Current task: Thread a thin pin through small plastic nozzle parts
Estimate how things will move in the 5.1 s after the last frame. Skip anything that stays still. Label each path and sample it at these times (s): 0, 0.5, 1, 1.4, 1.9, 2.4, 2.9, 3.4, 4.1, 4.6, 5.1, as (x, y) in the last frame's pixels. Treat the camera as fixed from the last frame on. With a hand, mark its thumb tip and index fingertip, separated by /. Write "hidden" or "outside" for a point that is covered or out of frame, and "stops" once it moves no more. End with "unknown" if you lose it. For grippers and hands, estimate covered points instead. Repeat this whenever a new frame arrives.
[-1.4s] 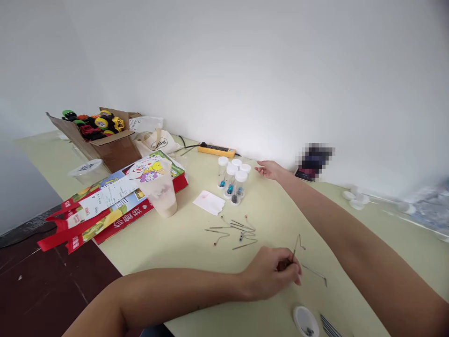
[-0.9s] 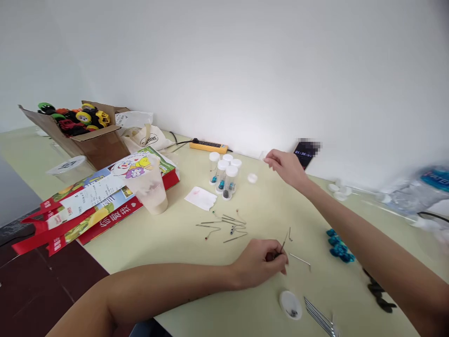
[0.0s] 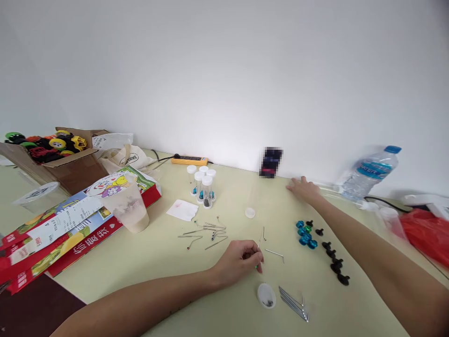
green nozzle part with bent wire: (258, 248) (257, 249) (254, 244) (252, 243) (250, 240) (252, 242) (256, 250) (256, 252) (261, 260) (260, 254) (262, 254)
clear tube with white base: (290, 192) (278, 195) (270, 233) stops
white plastic cap: (292, 192) (286, 199) (282, 213) (277, 226) stops
L-shaped metal pin: (275, 254) (275, 254) (275, 254) (275, 254) (270, 211) (249, 224) stops
black plastic screw piece: hidden hidden hidden hidden hidden hidden hidden hidden (336, 268) (288, 271) (275, 254)
left hand: (260, 254)/(262, 263) (262, 256)/(262, 265) (260, 249)/(261, 258) (260, 250)/(261, 254) (254, 241)/(260, 249) (257, 245)/(260, 253) (263, 262)/(262, 253) (260, 261)/(266, 256) (272, 273)/(268, 263) (260, 255)/(261, 247) (260, 254)/(260, 247)
right hand: (288, 184)/(293, 181) (277, 190)/(274, 194) (266, 215)/(267, 215) (281, 238)/(291, 243) (277, 216)/(281, 222) (262, 188)/(264, 189) (252, 204)/(252, 193) (273, 206)/(272, 193) (335, 272)/(353, 287) (292, 268)/(292, 268) (283, 261)/(267, 249)

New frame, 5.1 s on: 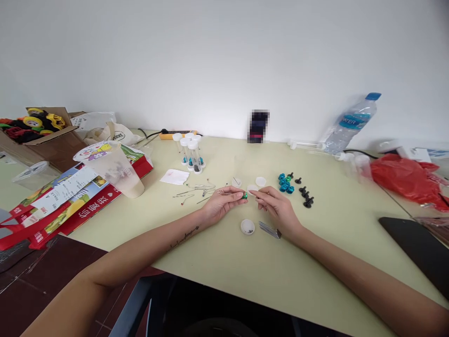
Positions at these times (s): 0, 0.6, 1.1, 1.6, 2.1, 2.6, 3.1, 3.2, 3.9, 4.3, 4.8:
green nozzle part with bent wire: (244, 197) (246, 200) (249, 204) (248, 202) (250, 203) (251, 205) (248, 199) (249, 201) (244, 196) (245, 196) (249, 202)
black plastic screw piece: (255, 197) (254, 200) (257, 202) (257, 204) (256, 204) (257, 207) (254, 201) (254, 201) (251, 198) (251, 197) (256, 204)
left hand: (241, 196)/(243, 193) (243, 199)/(245, 196) (244, 202)/(247, 199) (244, 201)/(246, 199) (245, 204)/(246, 200) (247, 206)/(248, 202) (244, 199)/(245, 197) (244, 200)/(245, 198) (242, 197)/(242, 195) (242, 197)/(243, 194) (246, 203)/(247, 198)
right hand: (261, 200)/(250, 194) (259, 204)/(248, 190) (256, 207)/(257, 200) (257, 209)/(254, 204) (259, 209)/(258, 204) (260, 202)/(256, 200) (257, 204)/(254, 201) (258, 203)/(255, 203) (257, 203)/(255, 197) (258, 203)/(254, 196) (259, 202)/(259, 207)

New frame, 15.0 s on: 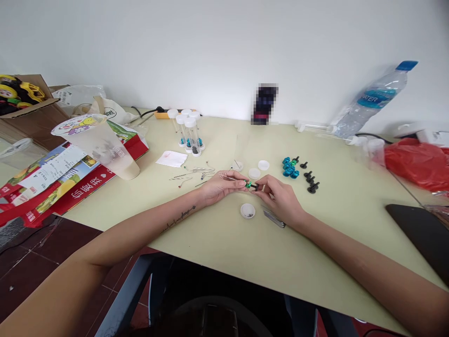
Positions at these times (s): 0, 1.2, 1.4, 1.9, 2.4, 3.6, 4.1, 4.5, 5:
right hand: (256, 191)/(259, 187) (255, 191)/(257, 188) (257, 188)/(258, 189) (257, 189)/(260, 191) (255, 190)/(260, 192) (255, 189)/(262, 196) (254, 191)/(259, 189) (254, 192)/(257, 187) (254, 191)/(258, 186)

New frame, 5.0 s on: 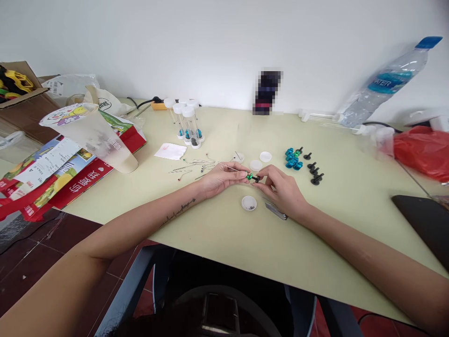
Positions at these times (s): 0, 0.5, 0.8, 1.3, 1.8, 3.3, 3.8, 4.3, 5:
right hand: (256, 184)/(260, 178) (256, 183)/(260, 177) (258, 181)/(261, 181) (257, 181)/(263, 187) (257, 181)/(262, 186) (254, 185)/(259, 181) (256, 184)/(260, 185) (255, 187)/(258, 179) (254, 186)/(261, 180)

